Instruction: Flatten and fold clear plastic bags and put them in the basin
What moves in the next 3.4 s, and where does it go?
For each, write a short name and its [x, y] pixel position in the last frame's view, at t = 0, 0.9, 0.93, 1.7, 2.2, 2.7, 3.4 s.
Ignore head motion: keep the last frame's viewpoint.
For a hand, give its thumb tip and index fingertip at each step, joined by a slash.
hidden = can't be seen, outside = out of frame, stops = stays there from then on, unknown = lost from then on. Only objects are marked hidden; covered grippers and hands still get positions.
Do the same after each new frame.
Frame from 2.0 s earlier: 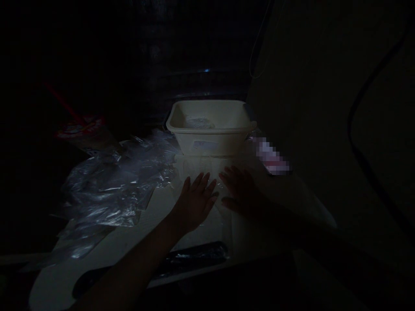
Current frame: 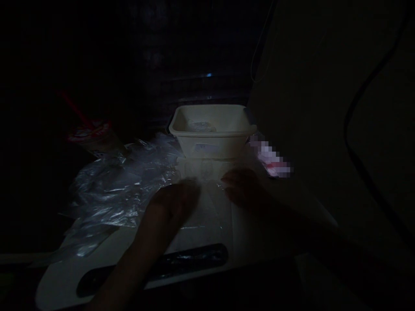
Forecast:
clear plastic bag: [207, 214] [199, 216] stops
left hand: [189, 200]/[195, 183] [185, 228]/[189, 205] [186, 227]/[189, 205] [183, 218]/[188, 197] [182, 213]/[187, 197] [187, 212]/[190, 190] [190, 213]/[191, 191]
right hand: [226, 191]/[220, 182] [178, 170]/[176, 172] [177, 170]/[176, 172] [183, 174]/[180, 175] [202, 185]/[199, 189] [209, 190]/[207, 193] [193, 217]/[193, 191]

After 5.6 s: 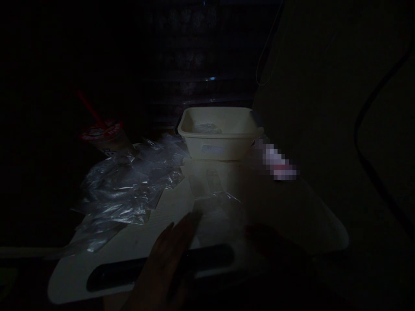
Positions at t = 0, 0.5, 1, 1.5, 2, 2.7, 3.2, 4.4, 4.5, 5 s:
clear plastic bag: [217, 225] [221, 224] [220, 225] [220, 225] [216, 220] [216, 215] [219, 216] [215, 214] stops
left hand: [187, 265]/[195, 225] [199, 251]/[214, 238] [196, 247]/[207, 237] [196, 235]/[201, 235] [193, 219]/[196, 229] [193, 206]/[195, 211] [215, 225]/[218, 201] [216, 233]/[206, 204] [218, 233]/[205, 203] [213, 220]/[210, 196]
right hand: [250, 256]/[241, 241] [251, 248]/[237, 236] [251, 234]/[240, 227] [251, 230]/[239, 226] [244, 216]/[237, 217] [242, 214]/[237, 199] [242, 214]/[232, 207] [220, 227]/[220, 199] [225, 223]/[225, 198] [220, 218]/[219, 194]

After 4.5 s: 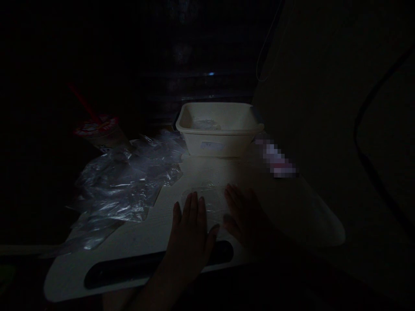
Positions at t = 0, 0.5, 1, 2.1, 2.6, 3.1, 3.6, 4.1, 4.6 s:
left hand: [217, 230]/[204, 200] [212, 217]/[209, 193] [211, 220]/[206, 196] unknown
right hand: [224, 219]/[224, 195] [219, 215]/[218, 191] [215, 219]/[215, 192] [216, 218]/[219, 192] [217, 218]/[219, 192] [243, 195]/[237, 177] [252, 195]/[243, 178] [247, 194]/[239, 180] [245, 193]/[238, 180]

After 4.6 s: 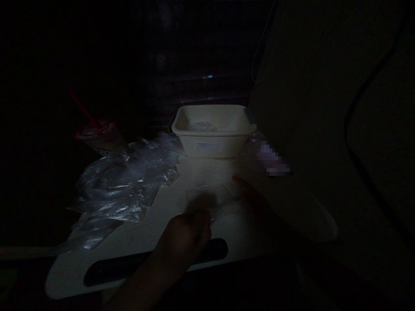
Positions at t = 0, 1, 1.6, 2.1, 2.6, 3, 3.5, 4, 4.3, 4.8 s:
clear plastic bag: [215, 207] [206, 208] [206, 213] [206, 207] [210, 210] [215, 207] [213, 209] [214, 205] stops
left hand: [206, 225]/[213, 221] [199, 197]/[206, 194] [198, 197]/[202, 194] [194, 198]/[198, 192] [188, 203]/[190, 206] [201, 204]/[207, 185] [198, 221]/[206, 199] [201, 216]/[204, 207] [199, 216]/[203, 208] [201, 227]/[207, 214]
right hand: [239, 192]/[233, 180] [224, 194]/[217, 192] [226, 200]/[221, 202] [228, 194]/[221, 192] [231, 194]/[227, 197] [242, 187]/[232, 183] [227, 219]/[219, 203] [234, 206]/[229, 205] [233, 209]/[229, 208] [238, 208]/[234, 206]

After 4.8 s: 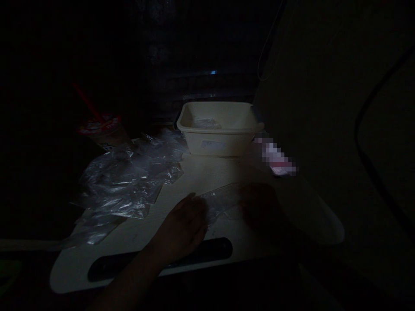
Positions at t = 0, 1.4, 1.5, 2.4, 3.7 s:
clear plastic bag: [220, 204] [211, 205] [210, 205] [218, 203] [208, 189]
left hand: [206, 225]/[212, 213] [208, 217]/[206, 196] [209, 217]/[206, 195] [210, 217]/[205, 193] [207, 186]/[208, 188]
right hand: [243, 208]/[239, 205] [205, 232]/[203, 200] [209, 229]/[208, 199] [236, 202]/[236, 187] [220, 169]/[217, 172]

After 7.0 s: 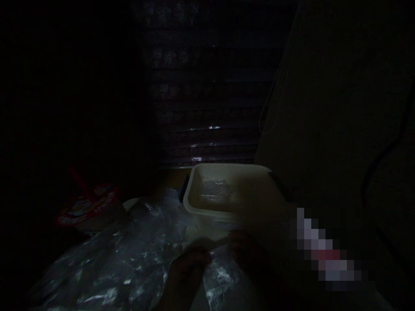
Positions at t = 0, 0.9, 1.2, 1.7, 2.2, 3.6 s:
left hand: [205, 260]/[210, 264] [214, 281]/[217, 251] [219, 283]/[221, 256] [219, 288]/[220, 260] [218, 288]/[219, 259] [219, 286]/[218, 255]
right hand: [235, 249]/[231, 236] [222, 288]/[213, 253] [223, 287]/[213, 256] [222, 280]/[213, 255] [223, 277]/[214, 256] [220, 295]/[214, 256]

